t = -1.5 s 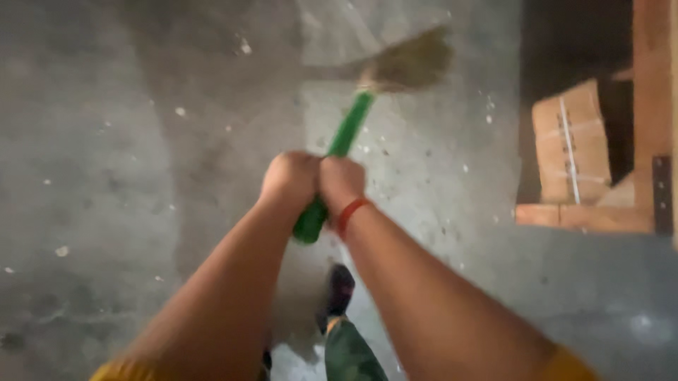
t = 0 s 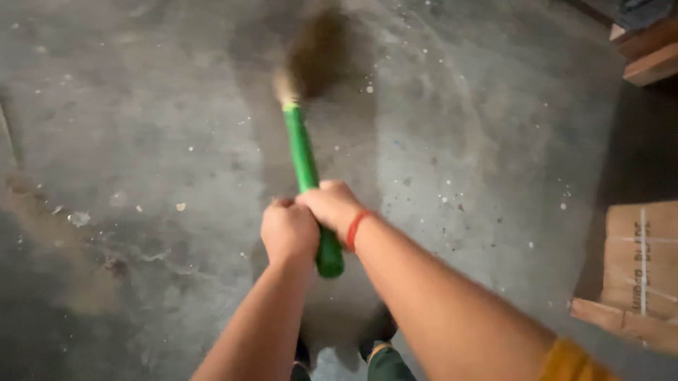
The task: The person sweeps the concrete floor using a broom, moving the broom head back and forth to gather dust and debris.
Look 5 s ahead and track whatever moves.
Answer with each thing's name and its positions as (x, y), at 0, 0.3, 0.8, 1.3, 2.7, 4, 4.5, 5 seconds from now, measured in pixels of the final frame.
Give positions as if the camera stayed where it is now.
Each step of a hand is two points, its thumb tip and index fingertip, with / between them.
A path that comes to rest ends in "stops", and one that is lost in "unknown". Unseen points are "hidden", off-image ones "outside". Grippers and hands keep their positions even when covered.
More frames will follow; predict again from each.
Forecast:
grass broom with green handle: (299, 138) (194, 88) (404, 74) (383, 86) outside (626, 7) outside outside
left hand: (295, 203)/(298, 202) (221, 146)/(242, 148) (411, 93)/(395, 102) (372, 105)/(360, 128) (332, 6)/(315, 33) (612, 14)/(597, 32) outside (620, 11)/(594, 33)
right hand: (298, 197)/(301, 198) (225, 138)/(231, 154) (383, 91)/(377, 106) (355, 120)/(347, 129) (321, 38)/(311, 49) (597, 28)/(580, 37) outside/(537, 8) (612, 15)/(590, 25)

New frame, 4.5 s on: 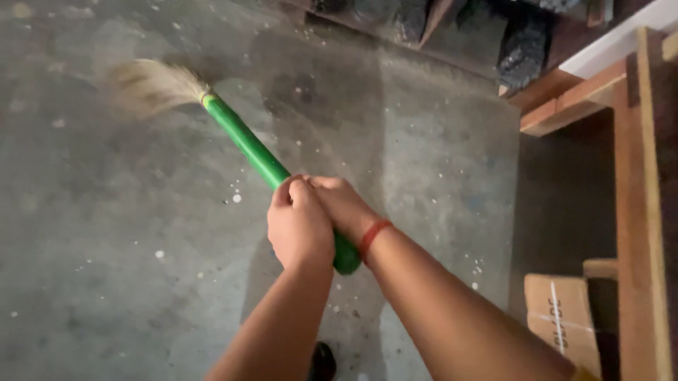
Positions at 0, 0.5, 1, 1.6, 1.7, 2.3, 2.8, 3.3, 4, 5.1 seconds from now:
grass broom with green handle: (239, 133) (418, 141) (304, 104) (399, 128) (425, 146) (249, 139) (139, 137) (43, 213) outside outside
left hand: (298, 185)/(301, 179) (402, 165)/(395, 176) (313, 123)/(318, 132) (395, 182)/(407, 183) (411, 174)/(420, 181) (259, 183)/(278, 181) (165, 190)/(187, 185) (51, 265)/(86, 261) outside outside
right hand: (297, 184)/(286, 192) (399, 165)/(387, 169) (310, 128)/(308, 141) (397, 189)/(389, 189) (412, 184)/(403, 183) (264, 189)/(259, 197) (185, 192)/(174, 198) (60, 261)/(70, 267) outside outside

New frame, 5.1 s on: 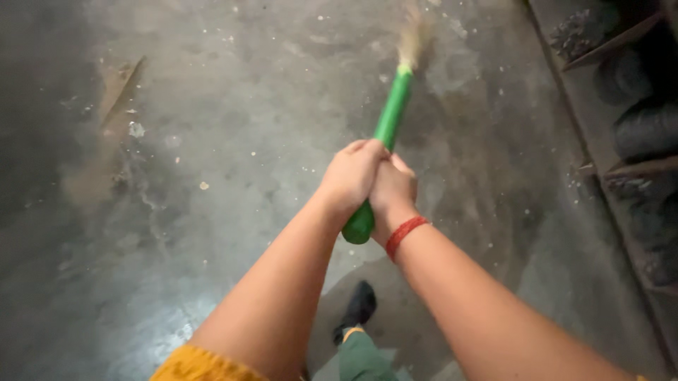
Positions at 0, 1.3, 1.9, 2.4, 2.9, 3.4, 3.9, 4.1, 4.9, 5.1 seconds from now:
grass broom with green handle: (395, 106) (402, 99) outside (344, 1) outside outside outside outside outside outside
left hand: (377, 149)/(385, 150) (382, 119)/(383, 130) outside (333, 24)/(335, 38) outside outside outside outside outside outside
right hand: (372, 153)/(361, 151) (381, 118)/(366, 128) outside (326, 28)/(318, 37) outside outside outside outside outside outside

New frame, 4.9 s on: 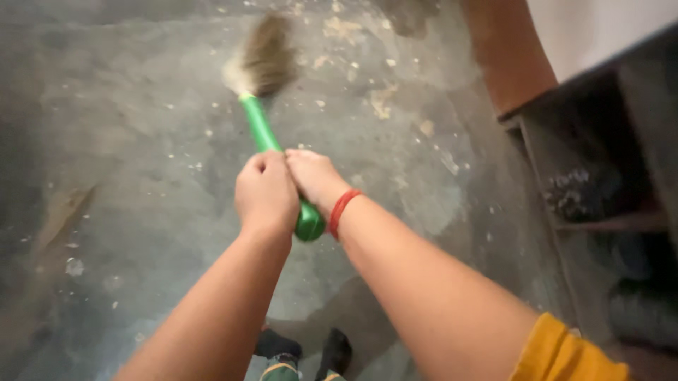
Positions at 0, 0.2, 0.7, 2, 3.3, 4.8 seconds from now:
grass broom with green handle: (258, 123) (203, 78) (283, 180) outside outside (213, 345)
left hand: (279, 153)/(289, 160) (253, 131)/(264, 137) (242, 200)/(262, 209) outside/(5, 78) outside (261, 285)/(241, 289)
right hand: (287, 161)/(277, 157) (264, 137)/(242, 133) (230, 196)/(231, 205) outside outside (255, 273)/(229, 293)

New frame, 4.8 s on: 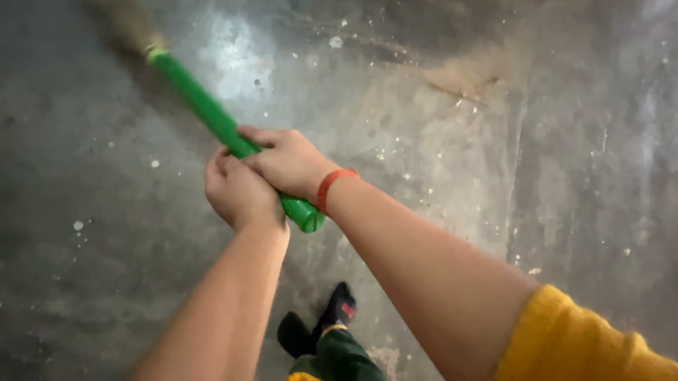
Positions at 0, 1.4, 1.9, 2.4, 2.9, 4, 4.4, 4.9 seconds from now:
grass broom with green handle: (196, 97) (193, 204) (372, 253) (552, 260) outside outside outside outside
left hand: (229, 157)/(236, 140) (218, 215)/(243, 209) (394, 281)/(399, 274) (517, 300)/(516, 282) outside/(426, 378) outside outside outside
right hand: (241, 156)/(239, 130) (236, 236)/(233, 210) (398, 291)/(384, 284) (529, 315)/(512, 278) outside outside outside outside

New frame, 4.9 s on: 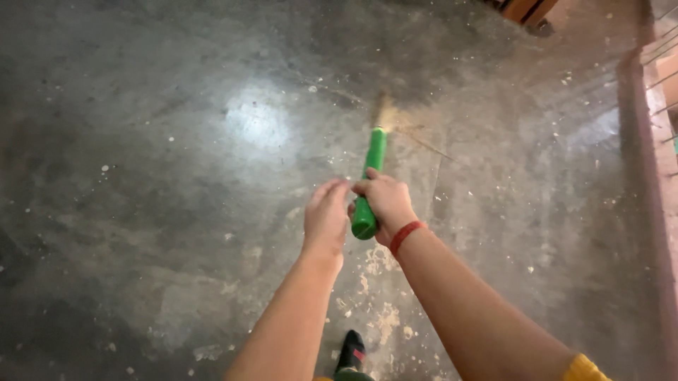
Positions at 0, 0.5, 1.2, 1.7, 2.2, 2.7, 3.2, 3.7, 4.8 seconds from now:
grass broom with green handle: (376, 150) (270, 204) (370, 190) (304, 235) (385, 216) (356, 199) (391, 214) (335, 188) (300, 220)
left hand: (343, 184)/(343, 178) (313, 203)/(313, 197) (332, 213)/(335, 220) (320, 240)/(334, 246) (380, 227)/(387, 236) (358, 229)/(363, 226) (399, 226)/(399, 226) (345, 215)/(352, 210) (339, 238)/(317, 231)
right hand: (358, 187)/(363, 171) (320, 206)/(320, 216) (346, 225)/(354, 227) (326, 245)/(322, 253) (387, 233)/(380, 236) (367, 232)/(363, 238) (407, 228)/(401, 232) (358, 214)/(354, 217) (415, 183)/(404, 180)

